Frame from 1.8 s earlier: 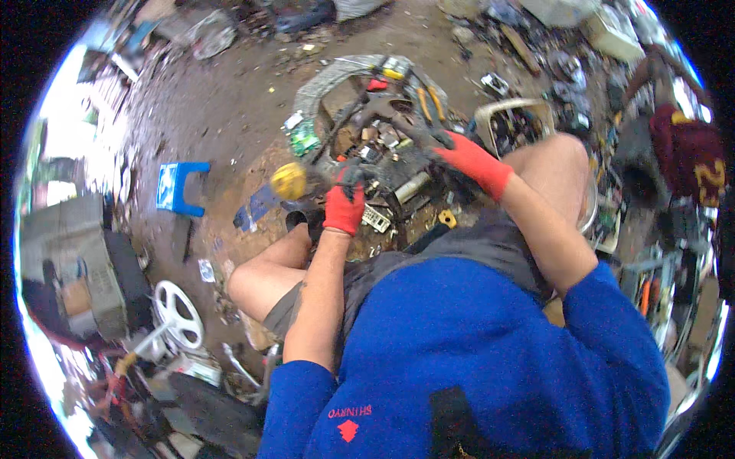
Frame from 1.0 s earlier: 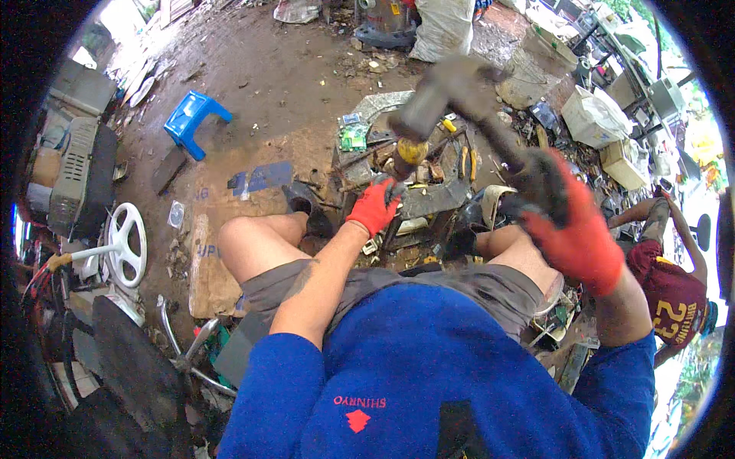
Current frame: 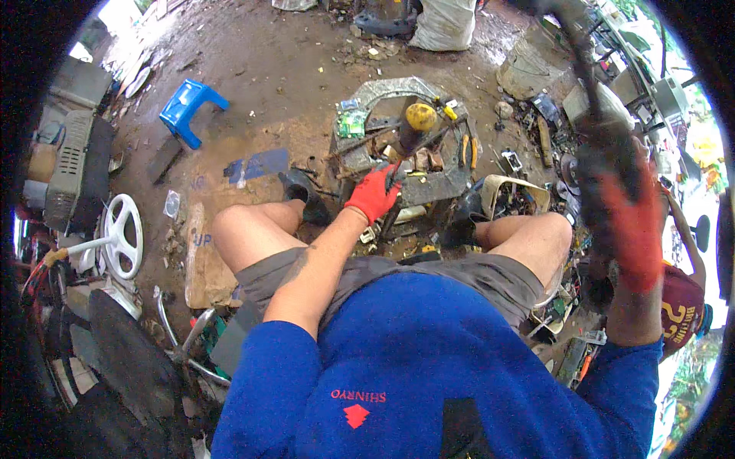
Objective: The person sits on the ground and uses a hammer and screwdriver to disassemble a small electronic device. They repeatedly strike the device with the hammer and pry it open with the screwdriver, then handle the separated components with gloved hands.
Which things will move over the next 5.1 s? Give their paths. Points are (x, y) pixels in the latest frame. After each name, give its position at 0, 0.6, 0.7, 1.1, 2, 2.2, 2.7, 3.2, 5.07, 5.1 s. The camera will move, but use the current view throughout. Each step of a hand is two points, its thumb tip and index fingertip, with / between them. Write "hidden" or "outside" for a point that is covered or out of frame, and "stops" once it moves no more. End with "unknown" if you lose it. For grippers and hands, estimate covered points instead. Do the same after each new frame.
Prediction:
claw hammer: (583, 69) (681, 134) (488, 143) (484, 137) (481, 188) stops
large yellow and black screwdriver: (408, 145) (417, 149) (421, 150) (372, 131) (367, 141) (379, 148) (477, 175) (484, 180) (436, 183) (436, 183)
left hand: (398, 185)/(395, 166) (405, 187)/(403, 167) (401, 193)/(400, 173) (395, 175)/(396, 165) (394, 180)/(398, 170) (400, 184)/(403, 170) (391, 202)/(396, 171) (392, 199)/(392, 165) (412, 209)/(411, 173) (411, 207)/(409, 171)
right hand: (595, 176)/(606, 130) (622, 191)/(635, 142) (504, 210)/(511, 168) (483, 170)/(497, 149) (452, 189)/(456, 162) (443, 186)/(454, 155) (465, 187)/(476, 153) (500, 182)/(504, 168) (423, 200)/(421, 182) (424, 200)/(422, 182)

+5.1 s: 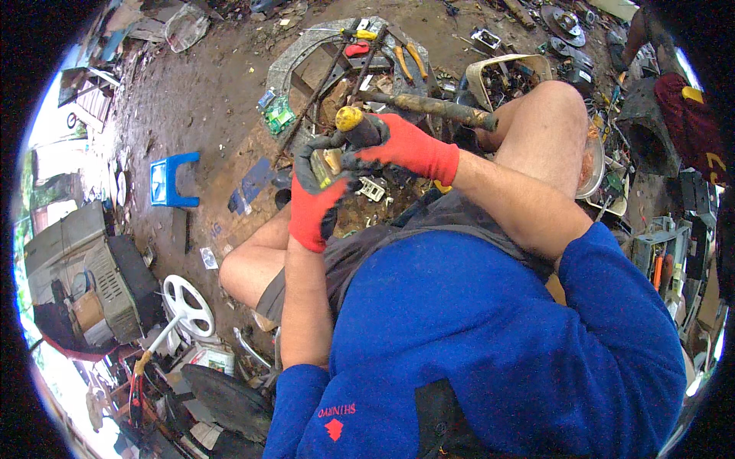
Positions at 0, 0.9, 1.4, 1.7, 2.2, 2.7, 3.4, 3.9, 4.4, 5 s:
claw hammer: (419, 106) (419, 106) (419, 106) (419, 106) (419, 106) (419, 106) (419, 106) (388, 100) outside hidden
large yellow and black screwdriver: (363, 133) (362, 129) (396, 76) (352, 59) (315, 89) (325, 87) (326, 91) (347, 100) (354, 95) (346, 88)
small transformer: (327, 165) (333, 158) (341, 148) (343, 147) (344, 151) (350, 150) hidden hidden hidden hidden
left hand: (349, 178)/(327, 142) (349, 169)/(342, 145) (352, 162)/(335, 129) (352, 161)/(328, 126) (350, 157)/(336, 126) (355, 155)/(339, 126) (356, 134)/(340, 123) stops
right hand: (358, 162)/(349, 142) (359, 150)/(354, 126) (375, 82)/(372, 37) (330, 71)/(325, 36) (294, 117)/(288, 55) (303, 113)/(302, 45) (289, 125)/(289, 62) (421, 118)/(407, 90) outside unknown

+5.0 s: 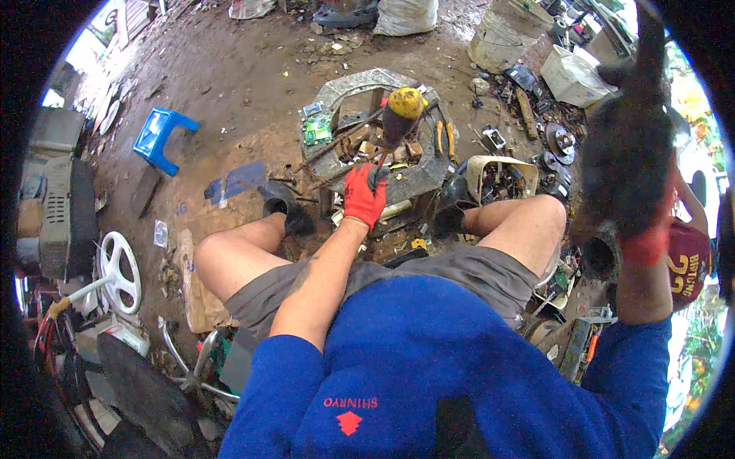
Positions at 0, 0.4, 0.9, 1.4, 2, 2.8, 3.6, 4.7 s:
claw hammer: (649, 69) (509, 77) (431, 165) (439, 168) (455, 174) hidden hidden (414, 155)
large yellow and black screwdriver: (392, 135) (360, 135) (344, 143) (418, 134) (466, 148) (448, 148) (436, 137) (377, 136)
right hand: (624, 116)/(601, 87) (515, 109)/(509, 95) (436, 179)/(447, 162) (402, 142)/(409, 90) (500, 138)/(496, 124) (434, 147)/(447, 109) (413, 146)/(425, 104) (429, 184)/(428, 162)

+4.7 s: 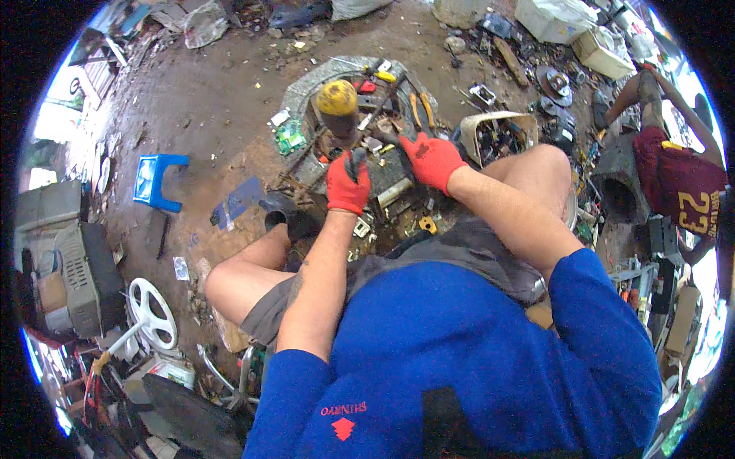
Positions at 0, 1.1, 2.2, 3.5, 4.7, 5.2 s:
claw hammer: (388, 138) (433, 101) (409, 141) (417, 155) stops
large yellow and black screwdriver: (343, 131) (351, 123) (268, 135) (315, 136) (337, 147) (328, 103)
left hand: (365, 161)/(358, 157) (365, 159)/(359, 152) (327, 159)/(335, 160) (314, 186)/(302, 186) (308, 192)/(295, 198) (319, 159)/(311, 161)
right hand: (412, 164)/(405, 140) (479, 107)/(467, 68) (413, 162)/(418, 139) (361, 188)/(360, 165) (370, 185)/(372, 165) (367, 186)/(368, 160)

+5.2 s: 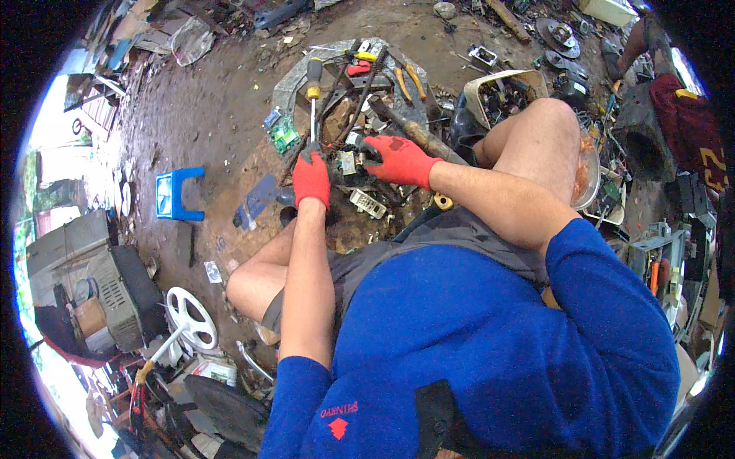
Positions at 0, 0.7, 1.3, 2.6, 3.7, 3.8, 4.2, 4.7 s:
small transformer: (348, 163) (350, 161) (356, 160) (365, 160) (363, 172) (363, 173) (367, 175) (368, 192)
left hand: (317, 149)/(311, 152) (330, 148)/(318, 148) (356, 181)/(345, 152) (363, 182)/(353, 153) (362, 187)/(347, 165) (364, 188)/(348, 166) (368, 189)/(353, 164) (368, 214)/(357, 179)
right hand: (367, 168)/(366, 142) (369, 168)/(367, 144) (365, 166)/(363, 142) (376, 162)/(368, 150) (379, 163)/(371, 161) (379, 164)/(369, 162) (382, 165)/(377, 161) (377, 194)/(370, 181)

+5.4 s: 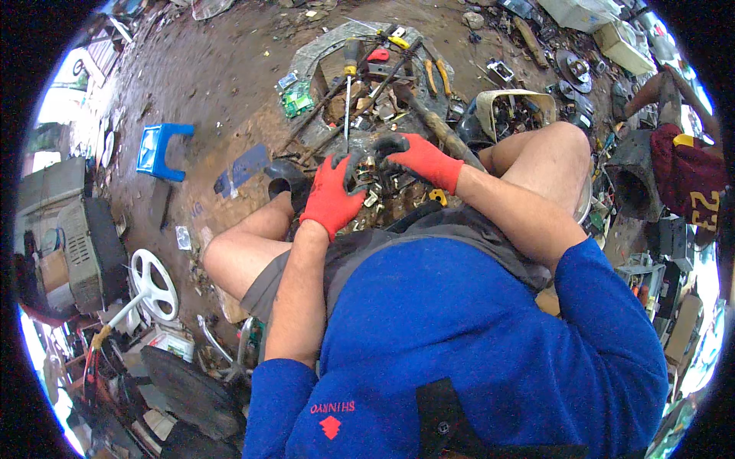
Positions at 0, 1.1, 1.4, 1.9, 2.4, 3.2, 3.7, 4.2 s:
small transformer: (364, 170) (349, 173) (350, 172) (348, 172) (350, 172) (352, 173) (361, 171) (355, 174)
left hand: (363, 190)/(350, 154) (357, 189)/(338, 152) (356, 188)/(338, 151) (354, 186)/(334, 151) (352, 186)/(338, 151) (350, 191)/(335, 155) (363, 188)/(352, 151) (358, 190)/(341, 153)
right hand: (389, 160)/(378, 148) (383, 141)/(373, 124) (379, 133)/(378, 117) (376, 129)/(370, 117) (383, 116)/(381, 107) (590, 145)/(591, 143) (577, 177)/(582, 186) (523, 56)/(518, 45)

